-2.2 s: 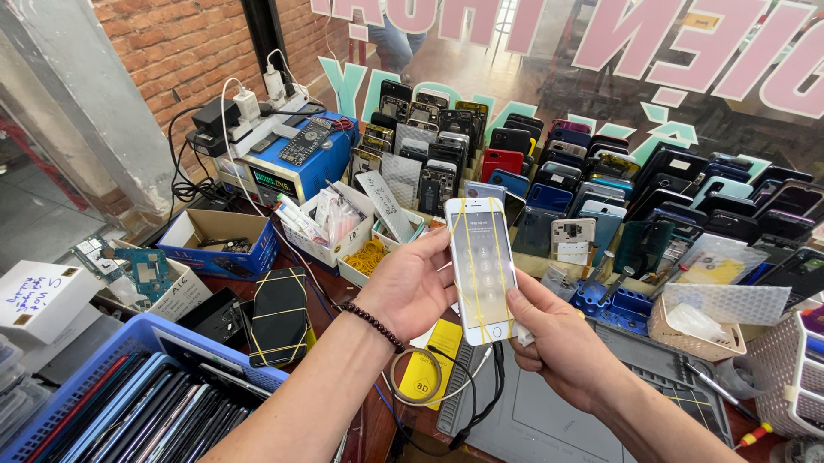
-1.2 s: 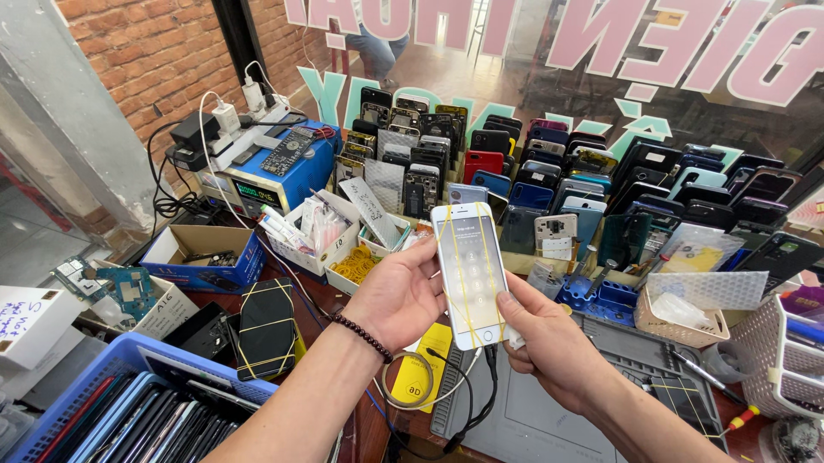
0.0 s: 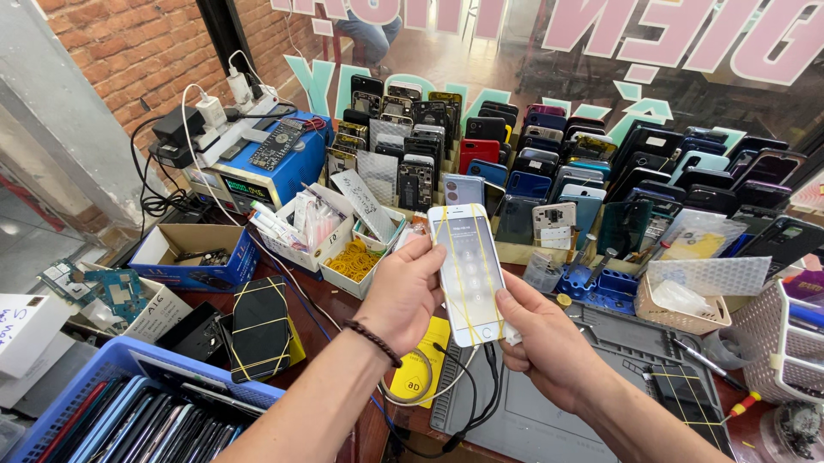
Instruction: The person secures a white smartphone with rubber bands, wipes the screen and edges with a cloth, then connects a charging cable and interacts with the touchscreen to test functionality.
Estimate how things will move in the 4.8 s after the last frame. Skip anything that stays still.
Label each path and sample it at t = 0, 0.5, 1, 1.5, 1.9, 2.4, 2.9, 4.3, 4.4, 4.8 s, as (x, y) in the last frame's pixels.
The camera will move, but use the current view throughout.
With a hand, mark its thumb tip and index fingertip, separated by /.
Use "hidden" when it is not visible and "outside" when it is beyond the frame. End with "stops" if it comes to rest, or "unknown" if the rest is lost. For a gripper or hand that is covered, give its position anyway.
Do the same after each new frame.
white smartphone with yellow rubber bands: (469, 274) (472, 269) (471, 275) (461, 273) (454, 270) (450, 270) (453, 269) (453, 263) stops
small crumpled white cloth: (511, 334) (510, 333) (510, 338) (502, 335) (495, 329) stops
left hand: (441, 244)/(458, 239) (445, 253)/(444, 257) (445, 259)/(440, 263) (433, 256)/(427, 260) (424, 256)/(421, 258) (412, 241)/(424, 242) (414, 240)/(427, 223) (412, 235)/(426, 222) stops
right hand: (499, 287)/(477, 272) (497, 288)/(480, 269) (497, 292)/(479, 274) (487, 289)/(470, 273) (477, 285)/(461, 271) (479, 284)/(462, 270) (481, 283)/(463, 268) (482, 275)/(466, 261) (482, 274)/(466, 258) (484, 272)/(470, 253)

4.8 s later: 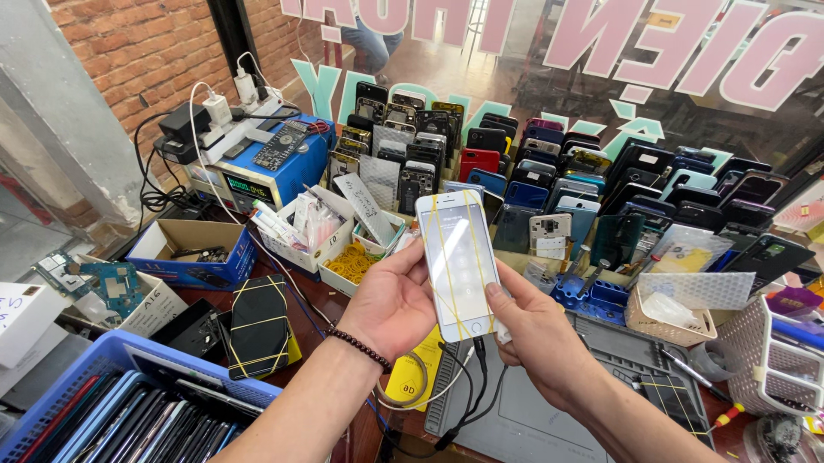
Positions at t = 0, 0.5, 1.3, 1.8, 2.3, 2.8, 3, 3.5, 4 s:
right hand: (489, 281)/(475, 262) (482, 288)/(473, 261) (467, 301)/(470, 266) (488, 275)/(468, 264) stops

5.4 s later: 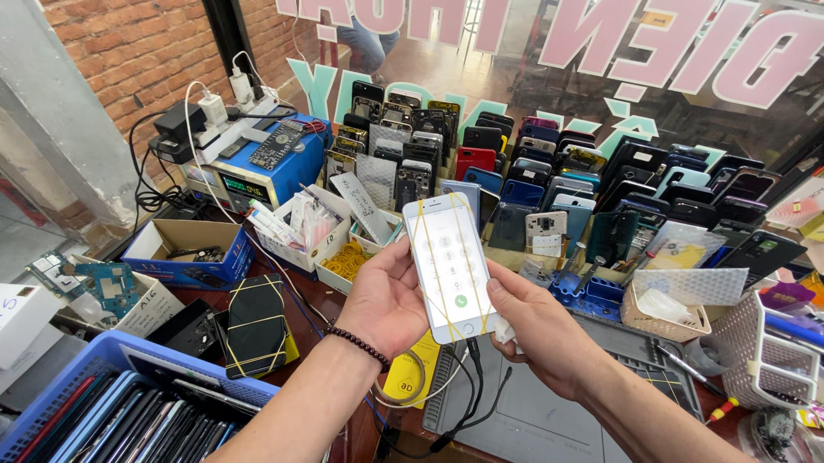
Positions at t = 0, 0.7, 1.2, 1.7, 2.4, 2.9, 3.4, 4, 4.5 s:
white smartphone with yellow rubber bands: (451, 268) (448, 267) (450, 267) (453, 267) (454, 267) (453, 266) (451, 264) (433, 260) (436, 262)
small crumpled white cloth: (503, 331) (498, 332) (499, 333) (500, 329) (501, 329) (501, 329) (496, 324) (483, 318) (488, 328)
right hand: (487, 278)/(469, 262) (482, 279)/(466, 264) (484, 279)/(467, 266) (487, 277)/(467, 264) (487, 277)/(468, 263) (485, 277)/(466, 265) (482, 275)/(463, 263) (465, 268)/(445, 258) (472, 289)/(456, 296)

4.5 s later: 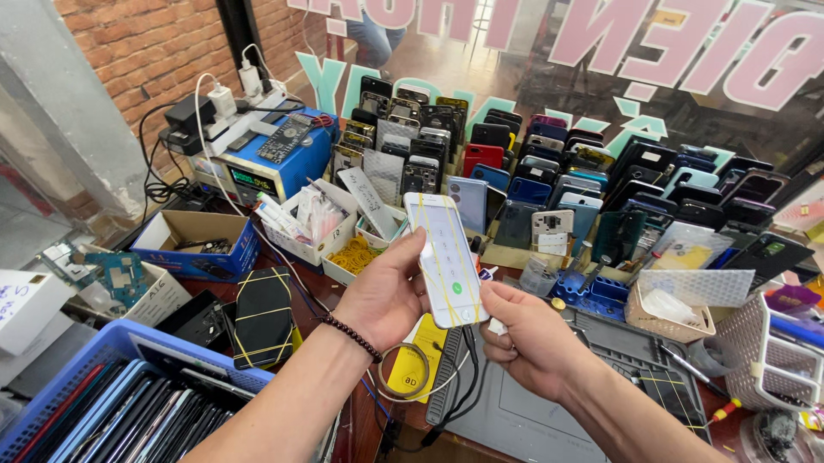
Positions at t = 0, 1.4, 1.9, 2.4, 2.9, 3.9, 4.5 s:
white smartphone with yellow rubber bands: (447, 260) (460, 251) (457, 249) (464, 247) (466, 253) (477, 280) (495, 297)
small crumpled white cloth: (497, 327) (537, 337) (534, 330) (531, 324) (528, 317) (553, 251) hidden
left hand: (418, 230)/(446, 228) (444, 210)/(476, 234) (418, 198)/(485, 204) (425, 198)/(496, 208) (432, 207)/(504, 221) (459, 227)/(526, 252) (489, 243)/(548, 281)
right hand: (482, 287)/(465, 294) (512, 282)/(493, 284) (505, 265)/(507, 241) (478, 295)/(470, 256) (526, 261)/(499, 254) (547, 201)/(516, 202) (535, 163)/(490, 226)

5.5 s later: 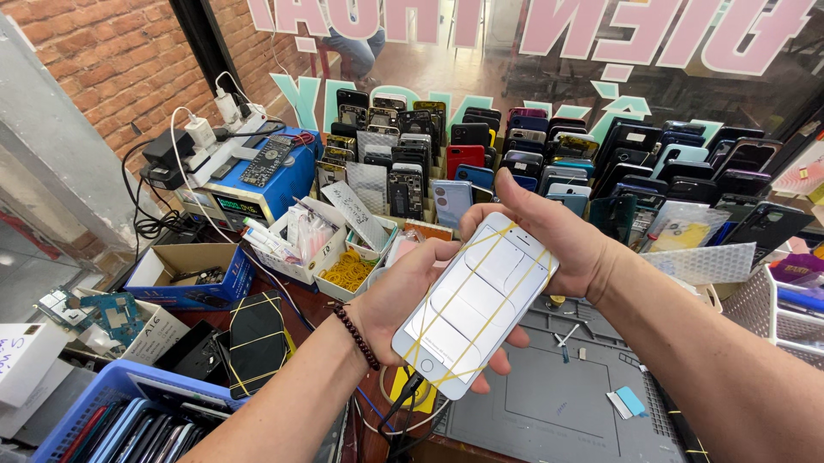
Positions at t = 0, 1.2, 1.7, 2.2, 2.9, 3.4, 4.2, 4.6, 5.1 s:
white smartphone with yellow rubber bands: (475, 305) (477, 304) (477, 303) (478, 305) (458, 279) (442, 286) stops
left hand: (464, 244)/(529, 285) (466, 247)/(528, 289) (466, 247)/(528, 287) (470, 249)/(533, 291) (458, 232)/(487, 270) (435, 233)/(474, 269) (435, 235)/(479, 269) (435, 235)/(477, 268) (431, 235)/(472, 268)
right hand: (508, 168)/(468, 234) (505, 175)/(476, 232) (507, 173)/(476, 230) (504, 175)/(474, 232) (460, 217)/(467, 226) (463, 201)/(452, 242) (476, 195)/(458, 228) (476, 194)/(455, 227) (477, 199)/(457, 245)

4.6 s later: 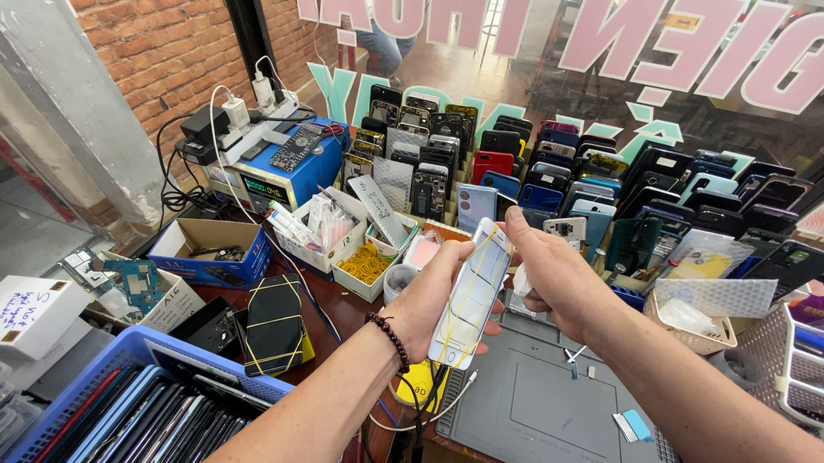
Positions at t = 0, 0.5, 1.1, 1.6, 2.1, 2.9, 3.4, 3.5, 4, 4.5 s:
white smartphone with yellow rubber bands: (471, 293) (467, 293) (472, 296) (471, 297) (473, 297) (480, 301) (481, 300) (483, 299) (489, 266) (491, 268)
small crumpled white cloth: (521, 280) (518, 281) (523, 289) (526, 288) (529, 290) (538, 291) (530, 296) (529, 294) (551, 271) hidden
left hand: (468, 242)/(505, 279) (464, 242)/(499, 278) (473, 248)/(507, 283) (473, 255)/(503, 287) (480, 256)/(512, 285) (485, 264)/(511, 292) (489, 265)/(508, 293) (487, 265)/(509, 289) (490, 258)/(506, 264) (493, 273)/(497, 276)
right hand: (514, 206)/(486, 236) (514, 211)/(487, 254) (521, 219)/(494, 262) (527, 220)/(498, 265) (530, 220)/(502, 263) (536, 225)/(507, 261) (499, 252)/(492, 257) (500, 251)/(492, 256) (530, 231)/(516, 216) (513, 244)/(507, 238)

